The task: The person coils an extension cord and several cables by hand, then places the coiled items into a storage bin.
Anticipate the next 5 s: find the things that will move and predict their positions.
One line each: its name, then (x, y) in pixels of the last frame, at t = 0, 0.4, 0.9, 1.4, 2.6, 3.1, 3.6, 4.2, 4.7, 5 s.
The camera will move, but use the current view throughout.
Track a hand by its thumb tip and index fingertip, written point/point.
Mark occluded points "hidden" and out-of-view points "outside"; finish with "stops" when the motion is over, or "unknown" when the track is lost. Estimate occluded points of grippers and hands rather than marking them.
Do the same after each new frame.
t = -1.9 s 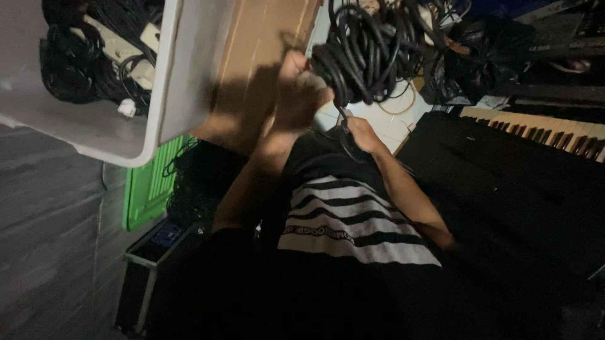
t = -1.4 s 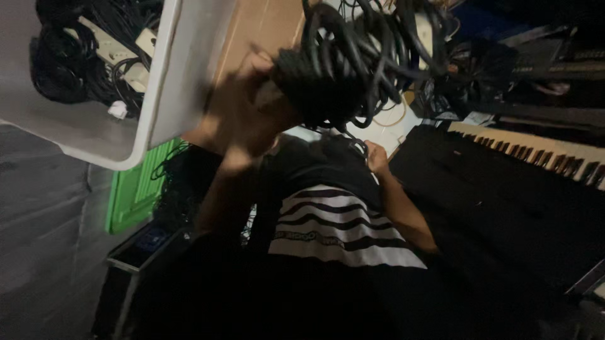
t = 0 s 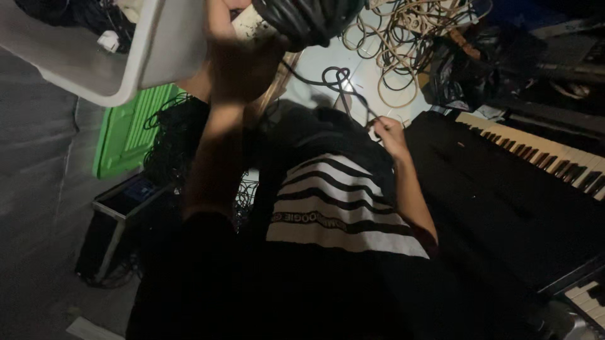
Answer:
white power strip with black extension cord: (301, 15) (253, 42) (239, 73) (239, 74) (278, 82) (246, 60) (229, 77) (225, 83) (227, 95) (222, 104)
left hand: (291, 31)/(255, 7) (244, 54)/(223, 53) (237, 98)/(229, 92) (305, 99)/(293, 67) (287, 53)/(285, 50) (282, 93)/(282, 92) (220, 133)/(243, 119) (221, 143)/(234, 144) (263, 134)/(275, 126) (340, 121)/(324, 103)
right hand: (375, 124)/(370, 129) (407, 99)/(414, 104) (346, 101)/(358, 101) (335, 106)/(343, 110) (334, 110)/(340, 116) (347, 121)/(353, 119) (327, 119)/(338, 117) (351, 110)/(353, 105) (340, 137)/(324, 113) (353, 139)/(325, 84)

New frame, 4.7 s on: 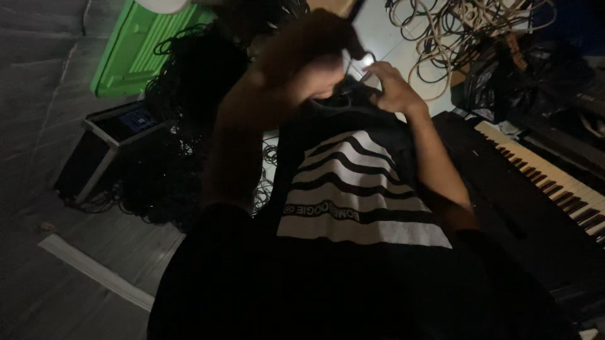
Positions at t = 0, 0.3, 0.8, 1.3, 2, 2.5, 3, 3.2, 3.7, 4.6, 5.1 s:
white power strip with black extension cord: (272, 17) (279, 20) (287, 15) (290, 7) (287, 8) (287, 0) stops
left hand: (334, 65)/(349, 59) (420, 72)/(408, 45) (391, 63)/(391, 50) (368, 91)/(374, 84) (376, 71)/(370, 66) (371, 46)/(363, 43) (362, 31)/(356, 27) (366, 33)/(359, 29) (361, 50)/(359, 43) (348, 65)/(352, 56) (349, 68)/(329, 69)
right hand: (372, 100)/(363, 69) (417, 100)/(400, 26) (473, 5)/(453, 30) (548, 67)/(522, 25) (416, 103)/(413, 93) (404, 83)/(401, 74) (419, 102)/(420, 95) (417, 88)/(420, 81) (372, 60)/(379, 52) (384, 75)/(355, 56) (391, 39)/(381, 11)

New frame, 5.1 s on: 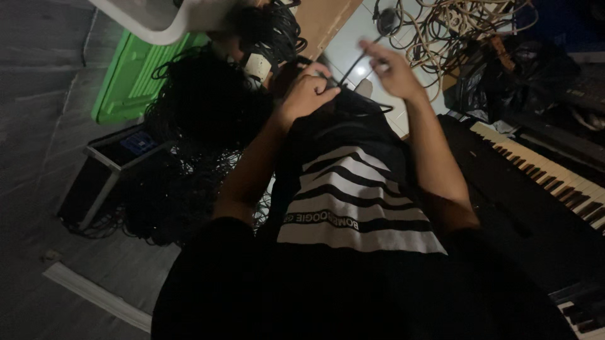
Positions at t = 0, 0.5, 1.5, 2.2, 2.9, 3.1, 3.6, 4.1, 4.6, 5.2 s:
white power strip with black extension cord: (270, 34) (269, 37) (274, 28) (265, 36) (275, 39) (279, 38) (284, 36) (300, 25) (306, 22) (305, 25)
left hand: (335, 93)/(316, 95) (339, 88)/(330, 86) (296, 41)/(301, 47) (310, 47)/(314, 43) (315, 80)/(315, 64) (314, 83)/(314, 73) (323, 91)/(320, 79) (317, 79)/(311, 75) (327, 89)/(328, 86) (313, 68)/(282, 47)
right hand: (372, 64)/(360, 40) (422, 83)/(426, 80) (441, 72)/(442, 87) (316, 95)/(321, 45) (325, 64)/(324, 61) (326, 65)/(324, 67) (319, 75)/(323, 78) (462, 55)/(454, 68) (359, 78)/(356, 59) (309, 80)/(308, 72)

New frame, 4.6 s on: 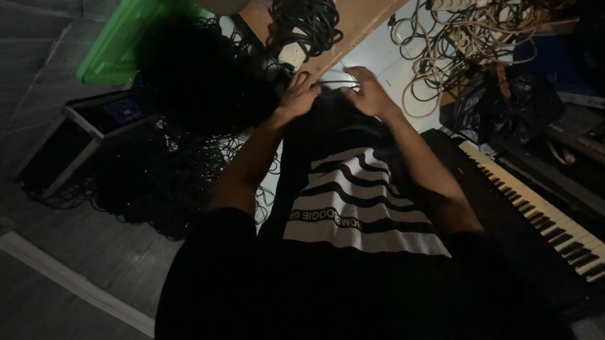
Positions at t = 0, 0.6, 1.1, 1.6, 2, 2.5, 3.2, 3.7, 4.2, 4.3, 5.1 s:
white power strip with black extension cord: (304, 25) (302, 29) (301, 20) (354, 49) (378, 29) outside (386, 104) (374, 110) (371, 109) (369, 108) (386, 105)
left hand: (316, 95)/(317, 92) (304, 73)/(276, 46) (296, 70)/(289, 58) (317, 105)/(320, 86) (334, 89)/(344, 64) (334, 45)/(316, 14) (342, 114)/(360, 86) (327, 111)/(355, 74) (347, 103)/(351, 81) (354, 99)/(353, 77) (360, 86)/(368, 73)
right hand: (348, 91)/(348, 72) (299, 84)/(299, 75) (315, 93)/(311, 87) (327, 83)/(326, 65) (378, 64)/(375, 59) (389, 120)/(392, 125) (395, 44)/(394, 66) (381, 97)/(374, 93) (379, 101)/(376, 103) (375, 102)/(372, 103) outside

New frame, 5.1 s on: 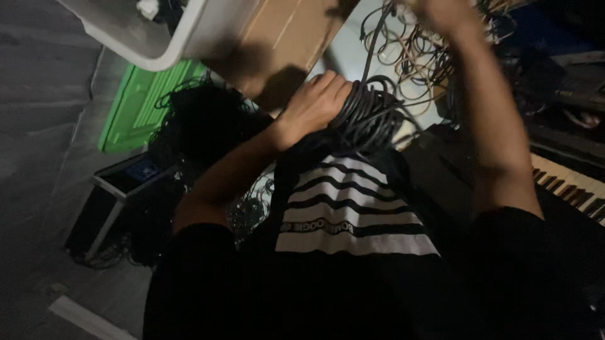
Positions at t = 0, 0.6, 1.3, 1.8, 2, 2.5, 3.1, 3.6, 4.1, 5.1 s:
white power strip with black extension cord: (366, 117) (341, 65) (366, 62) (357, 101) (359, 108) (355, 70) (362, 124) (353, 88) (218, 7) outside
left hand: (337, 106)/(341, 93) (309, 81)/(308, 65) (336, 101)/(333, 77) (323, 103)/(322, 76) (328, 108)/(330, 79) (311, 91)/(305, 71) (335, 152)/(335, 131) (345, 130)/(328, 101) (222, 95)/(117, 8) outside
right hand: (398, 8)/(398, 13) (376, 127)/(394, 124) (361, 84)/(368, 107) (408, 35)/(439, 39) (376, 34)/(393, 55) (408, 123)/(438, 118) (397, 104)/(387, 67) (387, 70)/(378, 32) outside outside

